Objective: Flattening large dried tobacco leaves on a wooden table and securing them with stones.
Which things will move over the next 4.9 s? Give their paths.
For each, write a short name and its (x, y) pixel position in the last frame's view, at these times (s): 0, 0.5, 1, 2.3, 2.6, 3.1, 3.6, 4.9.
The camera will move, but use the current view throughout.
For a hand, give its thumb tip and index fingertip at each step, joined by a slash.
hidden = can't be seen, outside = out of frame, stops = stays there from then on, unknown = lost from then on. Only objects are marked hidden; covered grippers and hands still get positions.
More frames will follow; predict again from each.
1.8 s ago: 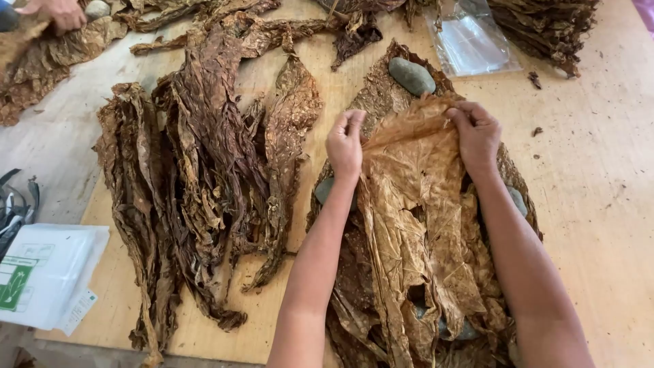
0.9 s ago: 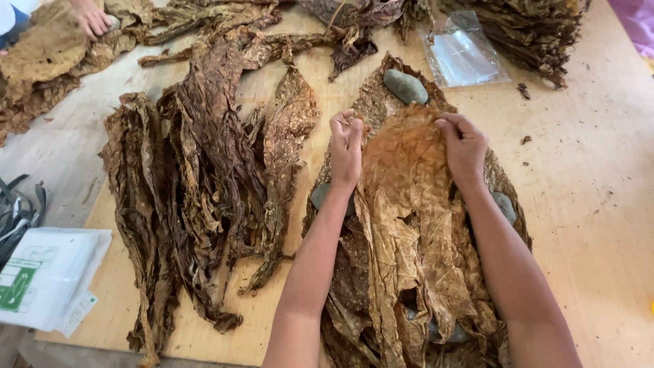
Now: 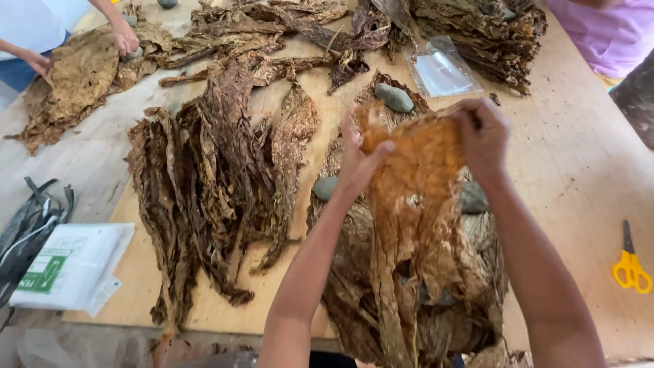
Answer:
large golden-brown tobacco leaf: (414, 225) (524, 299) (468, 187) (411, 193) (410, 186) stops
left hand: (397, 149)/(350, 108) (463, 316)/(463, 316) (383, 167)/(388, 146) (416, 138)/(405, 118) (417, 136)/(406, 119) (413, 137)/(406, 119) (414, 134)/(404, 117) (415, 145)/(407, 124)

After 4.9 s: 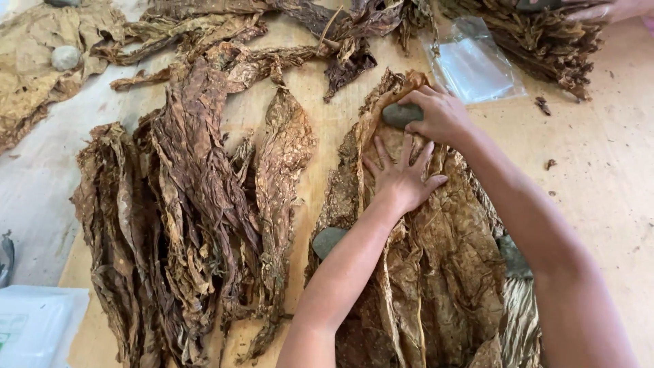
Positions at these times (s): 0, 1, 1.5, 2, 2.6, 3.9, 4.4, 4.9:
large golden-brown tobacco leaf: (434, 230) (437, 226) (434, 228) (435, 234) (428, 251) (431, 260) stops
left hand: (445, 178)/(432, 145) (449, 175)/(431, 140) (442, 180)/(428, 152) (409, 142)/(390, 120) (446, 194)/(420, 164) (498, 235)/(462, 183) (499, 241)/(475, 188) (489, 210)/(469, 182)
right hand: (404, 132)/(401, 107) (408, 100)/(399, 96) (378, 108)/(376, 108) (432, 113)/(428, 100) (445, 206)/(462, 204) (460, 163)/(469, 165) (471, 143)/(475, 138) (499, 204)/(515, 214)

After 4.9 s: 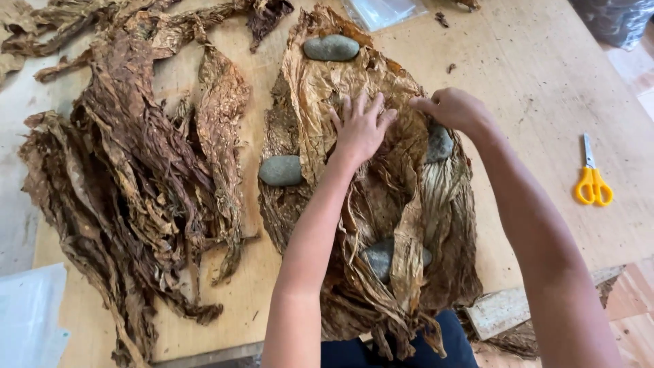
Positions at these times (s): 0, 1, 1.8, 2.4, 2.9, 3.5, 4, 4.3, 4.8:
angular dark grey stone: (438, 143) hidden hidden hidden (464, 125) (457, 131) (460, 128) (444, 135) (443, 133)
left hand: (396, 109)/(383, 95) (425, 154)/(390, 128) (429, 176)/(399, 139) (418, 165)/(395, 136) (426, 172)/(397, 138) (430, 177)/(416, 141) (430, 179)/(419, 143) (430, 179)/(418, 148) (436, 183)/(413, 142)
right hand: (413, 111)/(431, 120) (444, 123)/(447, 111) (443, 100)/(451, 101) (437, 163)/(421, 134) (451, 140)/(450, 105) (461, 138)/(453, 109) (450, 139)/(456, 110) (430, 150)/(437, 118) (432, 150)/(443, 117)

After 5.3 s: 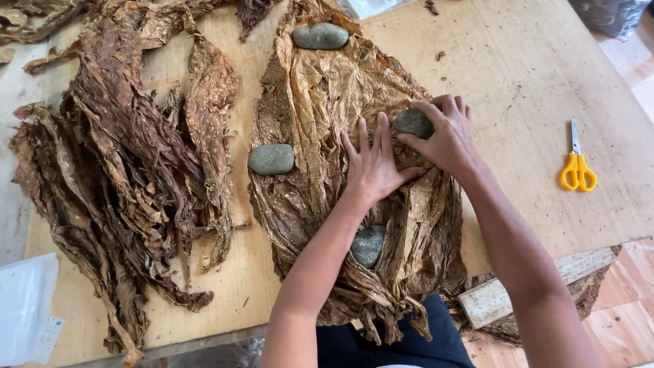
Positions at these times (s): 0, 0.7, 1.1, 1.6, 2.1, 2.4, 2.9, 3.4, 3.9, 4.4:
large golden-brown tobacco leaf: (365, 158) (366, 173) (358, 175) (367, 169) (355, 168) (345, 170) (350, 167) (360, 164) (352, 164) (349, 183)
rounded grey-green stone: (271, 159) (271, 159) (271, 157) (317, 108) (335, 117) (335, 117) (335, 116) (262, 138) (265, 156) (265, 156)
left hand: (426, 173)/(386, 116) (389, 227)/(378, 191) (351, 239)/(356, 226) (311, 154)/(300, 157) (254, 149)/(253, 153) (231, 157)/(234, 159) (258, 165)/(253, 152) (275, 177)/(258, 154) (257, 172)/(240, 150) (327, 261)/(335, 245)
right hand: (402, 143)/(414, 105) (327, 145)/(322, 114) (283, 179)/(266, 144) (327, 106)/(322, 83) (349, 107)/(343, 104) (348, 107)/(340, 104) (350, 105)/(342, 102) (265, 157)/(259, 125) (342, 142)/(337, 124) (428, 242)/(414, 233)

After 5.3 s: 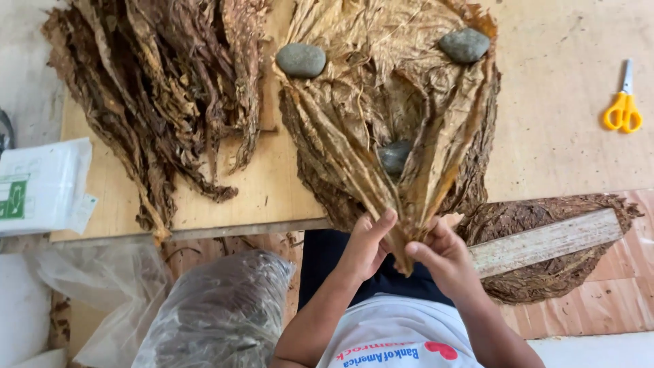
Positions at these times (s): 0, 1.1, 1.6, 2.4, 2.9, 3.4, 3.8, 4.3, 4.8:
large golden-brown tobacco leaf: (386, 97) (389, 91) (392, 85) (394, 85) (392, 87) (387, 90) stops
left hand: (396, 212)/(385, 211) (451, 145)/(416, 123) (411, 136)/(423, 123) (417, 138)/(417, 110) (390, 153)/(404, 128) (395, 161)/(400, 135) (343, 179)/(321, 162) (325, 178)/(324, 165) (332, 169)/(328, 173)
right hand: (400, 247)/(412, 233) (447, 193)/(478, 149) (458, 212)/(488, 169) (461, 219)/(491, 175) (466, 221)/(498, 175) (425, 179)/(421, 163) (358, 149)/(358, 138) (350, 128)/(348, 106) (363, 137)/(354, 126)

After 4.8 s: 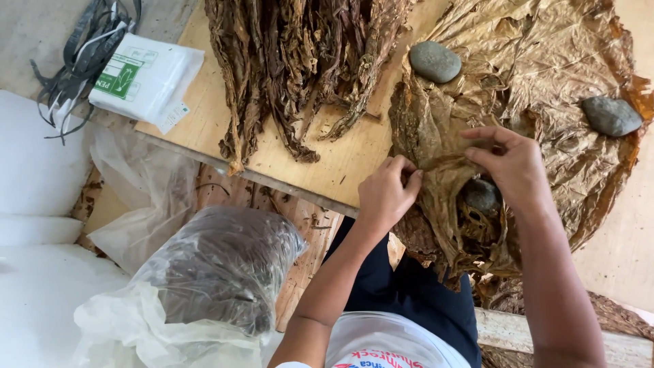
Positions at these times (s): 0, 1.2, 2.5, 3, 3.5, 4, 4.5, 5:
large irregular blue-grey stone: (480, 195) (480, 195) (477, 199) (486, 202) (618, 187) outside outside outside
left hand: (419, 173)/(412, 175) (499, 164)/(480, 124) (451, 185)/(447, 187) (446, 185)/(446, 186) (449, 185)/(444, 189) (466, 194)/(463, 185) (483, 208)/(481, 208) (499, 193)/(486, 159)
right hand: (469, 156)/(465, 142) (480, 173)/(489, 125) (485, 222)/(468, 181) (477, 226)/(471, 185) (609, 194)/(642, 157) outside (514, 197)/(514, 195) (510, 196)/(513, 187)

